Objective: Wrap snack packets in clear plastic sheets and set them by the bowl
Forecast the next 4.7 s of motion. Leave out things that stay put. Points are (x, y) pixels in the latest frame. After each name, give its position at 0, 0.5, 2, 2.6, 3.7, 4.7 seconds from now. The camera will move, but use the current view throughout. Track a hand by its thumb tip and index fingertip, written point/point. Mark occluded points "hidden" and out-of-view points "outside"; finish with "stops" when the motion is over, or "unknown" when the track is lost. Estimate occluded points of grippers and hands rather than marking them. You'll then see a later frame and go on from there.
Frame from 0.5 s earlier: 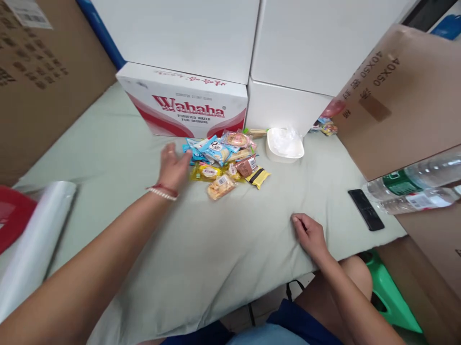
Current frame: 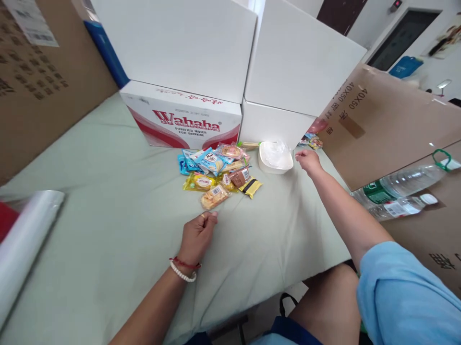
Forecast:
clear plastic sheet: (290, 150) (293, 144) (230, 226) (237, 223) (241, 223) (262, 230)
left hand: (217, 211)/(213, 226) (219, 213)/(213, 225) (225, 215)/(223, 218) (215, 210)/(210, 211) (221, 218)/(214, 216) (223, 231)/(217, 228)
right hand: (297, 155)/(296, 155) (292, 144)/(293, 148) (238, 214)/(236, 213) (259, 231)/(258, 230) (256, 226)/(263, 226) (307, 217)/(307, 219)

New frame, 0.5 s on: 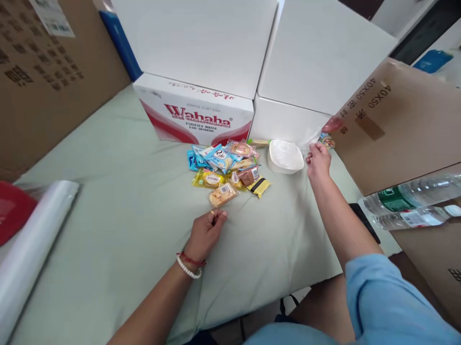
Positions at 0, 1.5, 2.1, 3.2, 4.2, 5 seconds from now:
clear plastic sheet: (305, 146) (238, 229) (245, 225) (250, 226) (271, 233) (251, 227)
left hand: (227, 214)/(221, 226) (234, 217)/(232, 219) (225, 211)/(219, 212) (230, 220)/(222, 216) (231, 233)/(225, 229) (230, 232)/(226, 228)
right hand: (305, 145)/(305, 150) (247, 216)/(245, 215) (268, 235)/(267, 233) (266, 230)/(272, 230) (318, 223)/(318, 225) (276, 232)/(271, 232)

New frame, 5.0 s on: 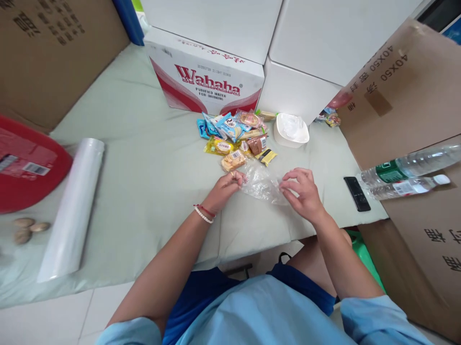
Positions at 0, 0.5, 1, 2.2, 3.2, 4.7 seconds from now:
clear plastic sheet: (261, 183) (267, 209) (254, 210) (251, 217) (252, 210) (252, 210)
orange cracker packet: (233, 161) (233, 161) (233, 161) (233, 161) (251, 161) (246, 202)
left hand: (243, 186)/(238, 184) (256, 203)/(250, 171) (222, 175)/(219, 180) (233, 204)/(231, 186) (224, 206)/(216, 183) (229, 212)/(219, 186)
right hand: (282, 188)/(278, 189) (260, 237)/(256, 240) (282, 245)/(271, 242) (252, 203)/(249, 188) (260, 162)/(255, 161) (248, 211)/(243, 192)

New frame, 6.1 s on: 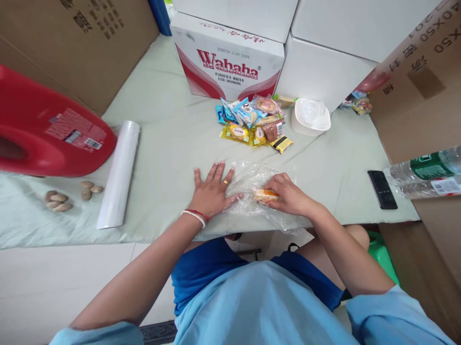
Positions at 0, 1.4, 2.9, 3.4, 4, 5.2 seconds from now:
orange cracker packet: (265, 195) (255, 193) (259, 180) (259, 180) (259, 180) hidden
blue snack packet: (220, 115) (220, 115) (220, 115) (220, 115) (221, 115) (258, 183)
left hand: (241, 193)/(233, 170) (234, 193)/(239, 177) (229, 191)/(224, 165) (232, 197)/(231, 175) stops
right hand: (268, 204)/(264, 193) (255, 199)/(250, 189) (270, 217)/(264, 201) (278, 196)/(271, 200) (227, 113)/(227, 112) (259, 195)/(255, 175)

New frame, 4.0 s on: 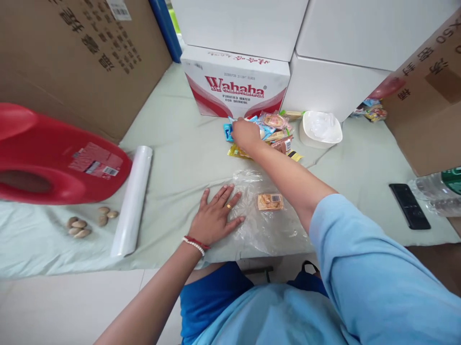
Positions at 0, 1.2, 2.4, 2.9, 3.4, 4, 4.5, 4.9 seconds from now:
clear plastic sheet: (268, 213) (268, 213) (272, 208) (266, 195) (271, 195) (270, 202) stops
blue snack packet: (229, 132) (268, 202) (270, 201) (270, 201) (276, 198) (271, 203) (267, 202) (265, 205)
left hand: (242, 216)/(241, 193) (243, 216)/(240, 193) (237, 234)/(238, 233) (211, 198)/(205, 189) (268, 200)/(274, 195) (267, 202)/(268, 208) unknown
right hand: (234, 130)/(234, 129) (269, 216)/(265, 194) (310, 234)/(302, 234) (297, 188)/(293, 188) (269, 177)/(265, 166) (278, 207)/(266, 203) (274, 214)/(260, 211) (272, 219)/(263, 218)

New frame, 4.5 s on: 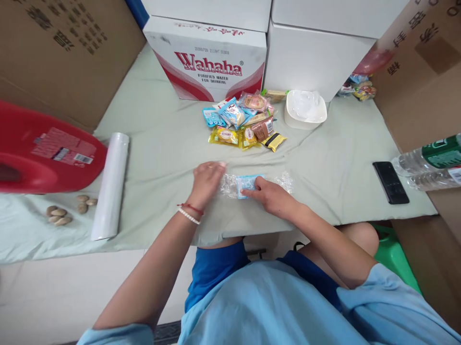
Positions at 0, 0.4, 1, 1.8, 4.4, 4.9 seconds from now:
clear plastic sheet: (252, 186) (247, 186) (258, 183) (243, 178) hidden hidden
blue snack packet: (248, 186) (244, 187) (250, 181) (242, 179) hidden hidden
right hand: (255, 196)/(241, 195) (250, 200)/(242, 200) (277, 184)/(278, 177) (249, 177)/(250, 180) (327, 105)/(322, 103) (314, 101)/(311, 97)

